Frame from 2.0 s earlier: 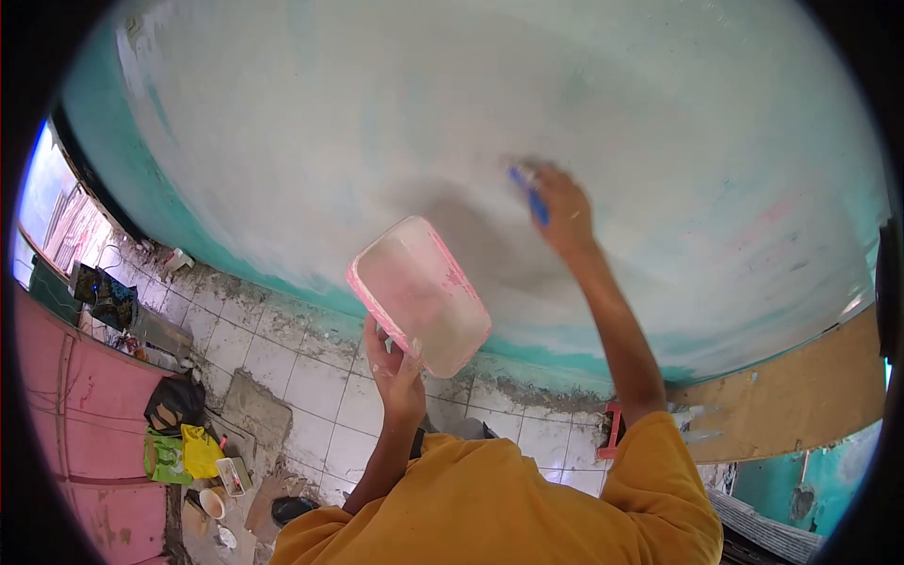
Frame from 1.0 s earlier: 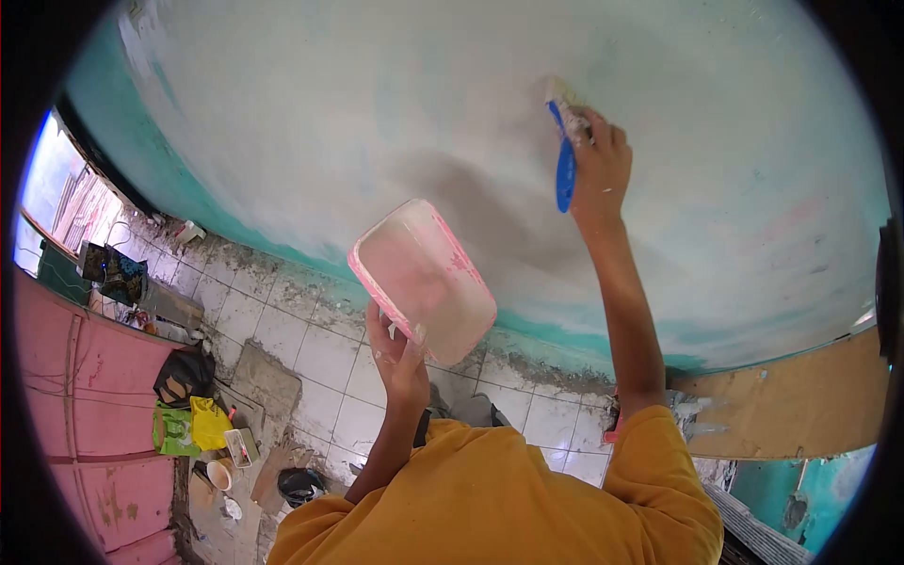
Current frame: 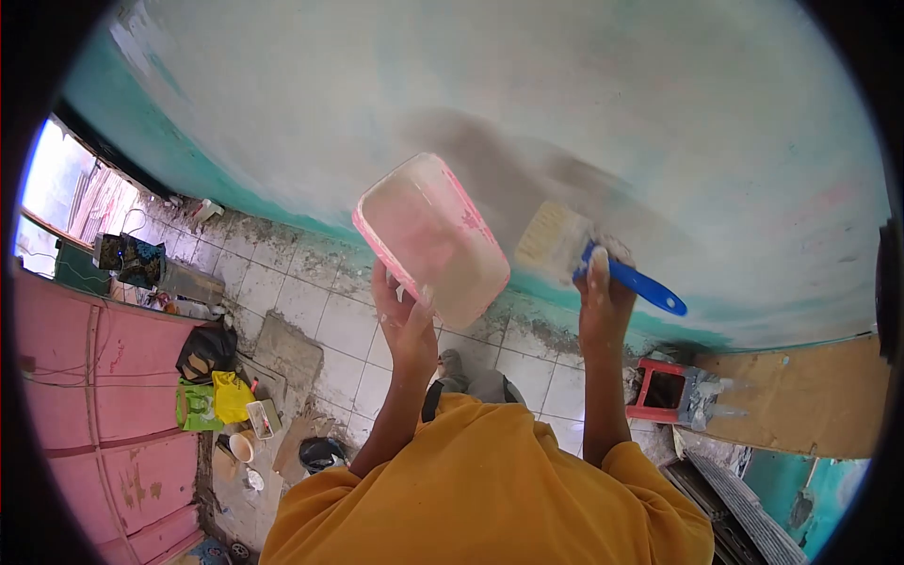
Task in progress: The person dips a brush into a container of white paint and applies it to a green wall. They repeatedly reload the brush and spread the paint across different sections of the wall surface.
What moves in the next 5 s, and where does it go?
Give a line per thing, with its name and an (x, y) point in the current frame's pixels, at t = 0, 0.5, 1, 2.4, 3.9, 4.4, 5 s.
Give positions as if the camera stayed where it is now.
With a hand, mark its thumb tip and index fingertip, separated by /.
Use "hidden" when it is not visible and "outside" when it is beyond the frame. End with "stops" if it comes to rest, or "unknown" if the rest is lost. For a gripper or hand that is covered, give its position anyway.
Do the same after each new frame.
pink plastic paint container: (431, 240) (492, 255) (529, 288) (492, 248) (420, 245) (417, 253) (399, 254)
blue-handled paintbrush: (593, 257) (559, 320) (631, 358) (643, 279) (595, 246) (716, 165) (591, 242)
left hand: (429, 294)/(390, 252) (494, 324)/(445, 258) (524, 349)/(480, 293) (469, 289)/(449, 242) (389, 281)/(384, 236) (385, 288)/(381, 245) (372, 289)/(363, 247)
right hand: (596, 255)/(594, 240) (536, 330)/(550, 311) (611, 359)/(623, 343) (661, 289)/(653, 271) (607, 249)/(604, 241) (731, 178)/(724, 158) (602, 245)/(602, 239)

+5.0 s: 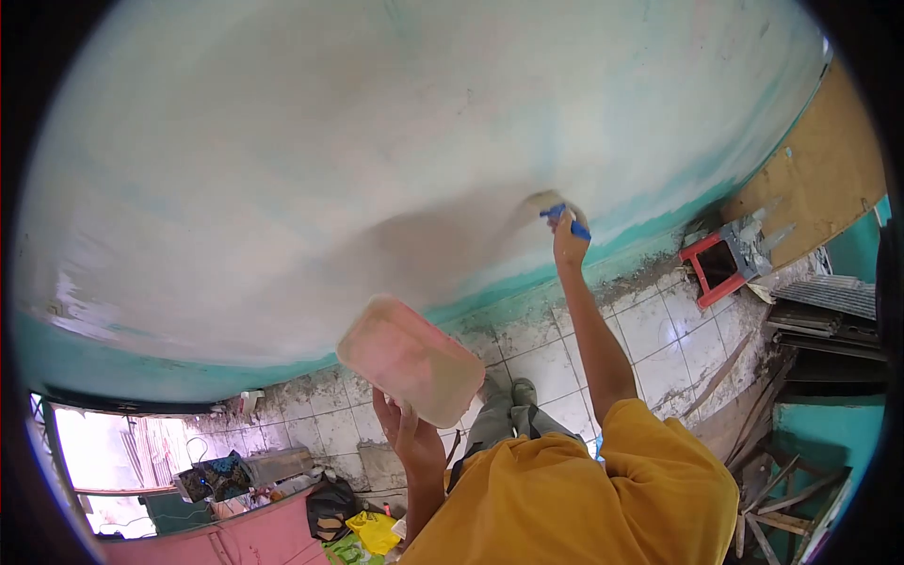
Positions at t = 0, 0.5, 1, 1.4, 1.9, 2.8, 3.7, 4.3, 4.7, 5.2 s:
pink plastic paint container: (411, 360) (406, 355) (403, 359) (411, 360) (399, 364) (398, 366) (368, 357) (295, 395) (273, 413) (282, 418)
blue-handled paintbrush: (558, 215) (553, 100) (531, 167) (525, 136) (520, 156) (532, 251) (448, 375) (374, 386) (309, 383) (281, 372)
left hand: (410, 403)/(382, 373) (406, 402)/(378, 370) (405, 404)/(376, 374) (409, 407)/(385, 376) (402, 410)/(374, 380) (399, 407)/(372, 382) (395, 408)/(354, 383) (320, 434)/(294, 413) (288, 448)/(272, 422) (286, 448)/(275, 417)
right hand: (567, 210)/(565, 204) (574, 100)/(556, 87) (536, 159)/(527, 165) (538, 137)/(527, 120) (526, 144)/(515, 156) (536, 246)/(530, 245) (441, 376)/(442, 373) (368, 382)/(371, 381) (304, 383)/(303, 375) (278, 371)/(278, 363)

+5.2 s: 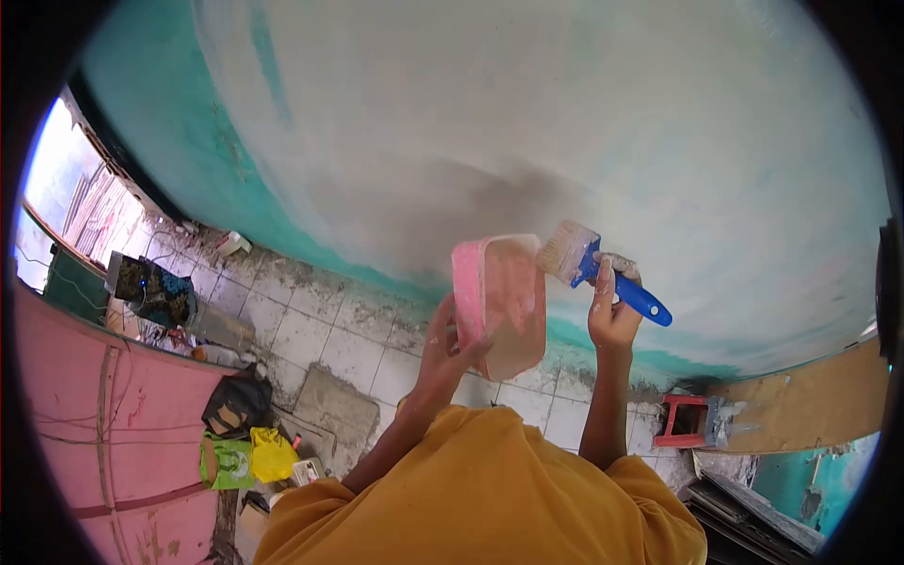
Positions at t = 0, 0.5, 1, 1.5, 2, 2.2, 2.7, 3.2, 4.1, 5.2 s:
pink plastic paint container: (499, 304) (490, 300) (467, 294) (455, 291) (443, 292) (436, 291) (420, 298) (410, 300) (399, 307) (408, 231)
blue-handled paintbrush: (599, 270) (625, 242) outside (494, 119) outside (477, 116) outside (467, 121) (466, 178) (489, 250)
left hand: (488, 339)/(459, 294) (471, 330)/(450, 290) (449, 326)/(427, 289) (440, 324)/(419, 286) (430, 324)/(407, 291) (423, 325)/(400, 291) (410, 334)/(386, 299) (401, 336)/(379, 305) (394, 343)/(368, 315) (430, 272)/(378, 253)
right hand: (602, 268)/(600, 261) (638, 241)/(633, 228) (614, 5)/outside (507, 128)/(489, 106) outside (495, 135)/(479, 117) outside (479, 134)/(475, 126) (463, 182)/(465, 175) (477, 244)/(486, 240)

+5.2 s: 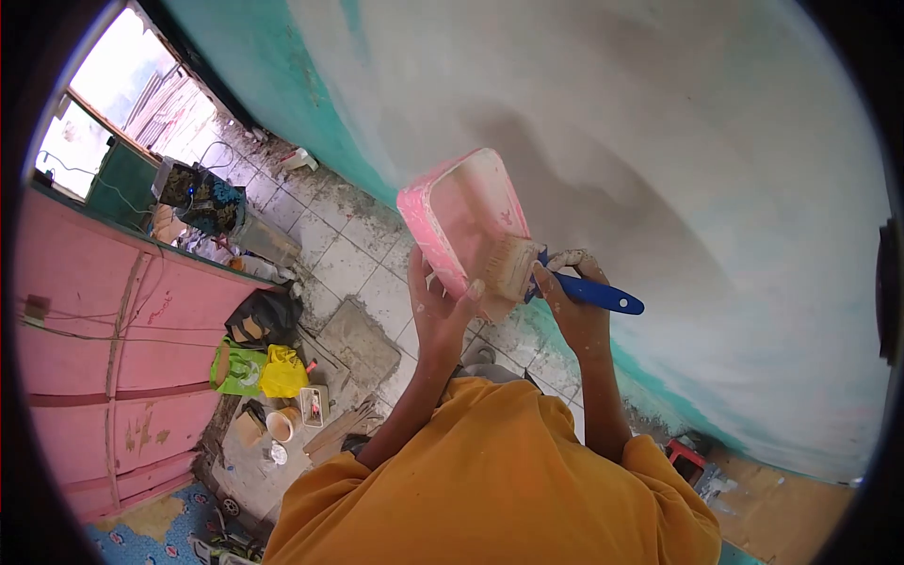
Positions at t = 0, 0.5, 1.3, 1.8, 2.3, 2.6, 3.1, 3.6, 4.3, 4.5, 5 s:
pink plastic paint container: (465, 230) (379, 173) (284, 137) (311, 144) (282, 98) (259, 91) (268, 87) stops
blue-handled paintbrush: (551, 281) (455, 217) (367, 161) (436, 150) outside hidden hidden outside outside hidden outside
left hand: (476, 289)/(426, 243) (398, 229)/(347, 189) (290, 172)/(265, 163) (314, 175)/(291, 168) (274, 126)/(265, 120) (249, 118)/(245, 112) (255, 110)/(256, 105) (254, 113)/(256, 107) stops
right hand: (540, 271)/(552, 268) (440, 203)/(456, 199) (359, 148)/(362, 142) (434, 135)/(444, 131) outside unknown

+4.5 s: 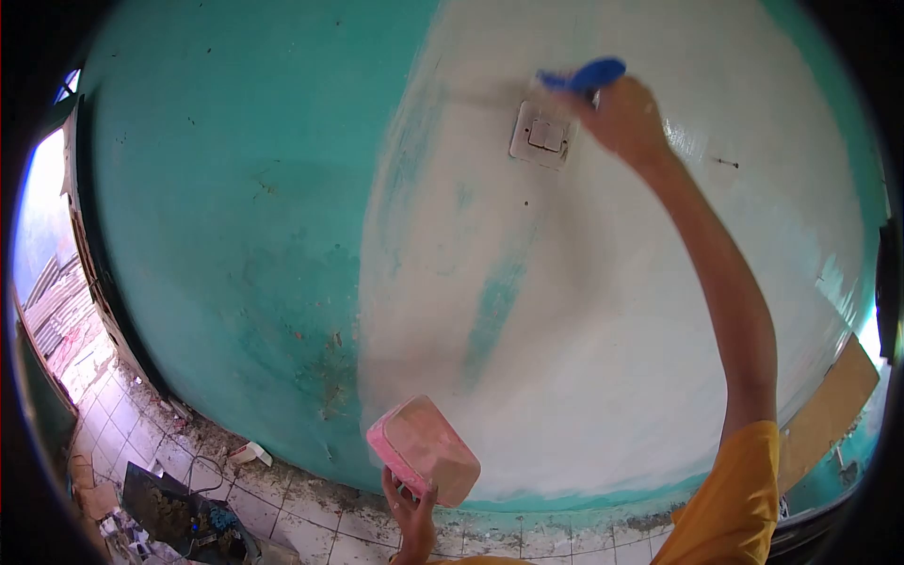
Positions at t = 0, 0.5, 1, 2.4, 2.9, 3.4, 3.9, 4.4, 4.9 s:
pink plastic paint container: (424, 451) (417, 453) (415, 458) (410, 478) (411, 472) (408, 463) (397, 462) (386, 462) (387, 469)
blue-handled paintbrush: (575, 82) (536, 224) (572, 146) (519, 280) (554, 215) (539, 238) (485, 357) (466, 402) (478, 380)
left hand: (433, 487)/(390, 465) (426, 488)/(382, 467) (426, 492)/(383, 470) (423, 513)/(381, 493) (424, 505)/(379, 485) (421, 496)/(377, 477) unknown
right hand: (558, 92)/(584, 91) (545, 222)/(533, 205) (583, 152)/(572, 128) (533, 284)/(518, 263) (562, 215)/(550, 194) (542, 235)/(536, 215) (495, 364)/(482, 345) (478, 404)/(462, 386) (489, 383)/(474, 364)

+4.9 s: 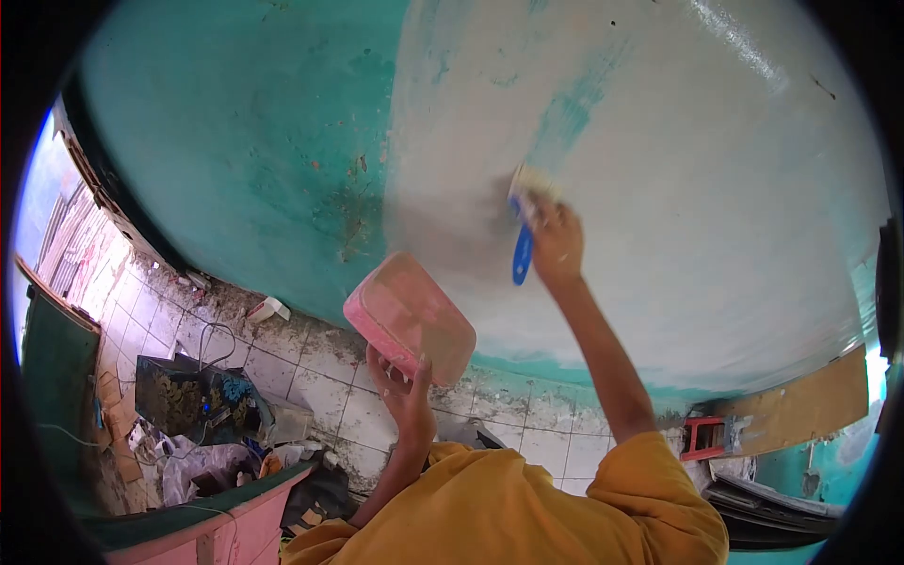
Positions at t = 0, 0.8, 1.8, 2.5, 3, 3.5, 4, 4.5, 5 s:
pink plastic paint container: (410, 319) (402, 313) (407, 310) (404, 317) (406, 314) (457, 321) (534, 357) (502, 357) (398, 281)
blue-handled paintbrush: (527, 219) (499, 256) (627, 74) (557, 172) (484, 288) (587, 333) (594, 396) (615, 387) (578, 218)
left hand: (425, 360)/(376, 340) (418, 357)/(370, 338) (421, 353)/(374, 333) (420, 357)/(370, 338) (410, 360)/(372, 334) (455, 368)/(414, 331) (546, 414)/(490, 367) (515, 404)/(463, 373) (395, 330)/(361, 303)
right hand: (538, 225)/(524, 198) (511, 262)/(496, 240) (635, 67)/(630, 37) (559, 177)/(554, 145) (491, 289)/(484, 270) (587, 336)/(584, 324) (578, 403)/(586, 387) (610, 382)/(609, 379) (569, 220)/(576, 197)

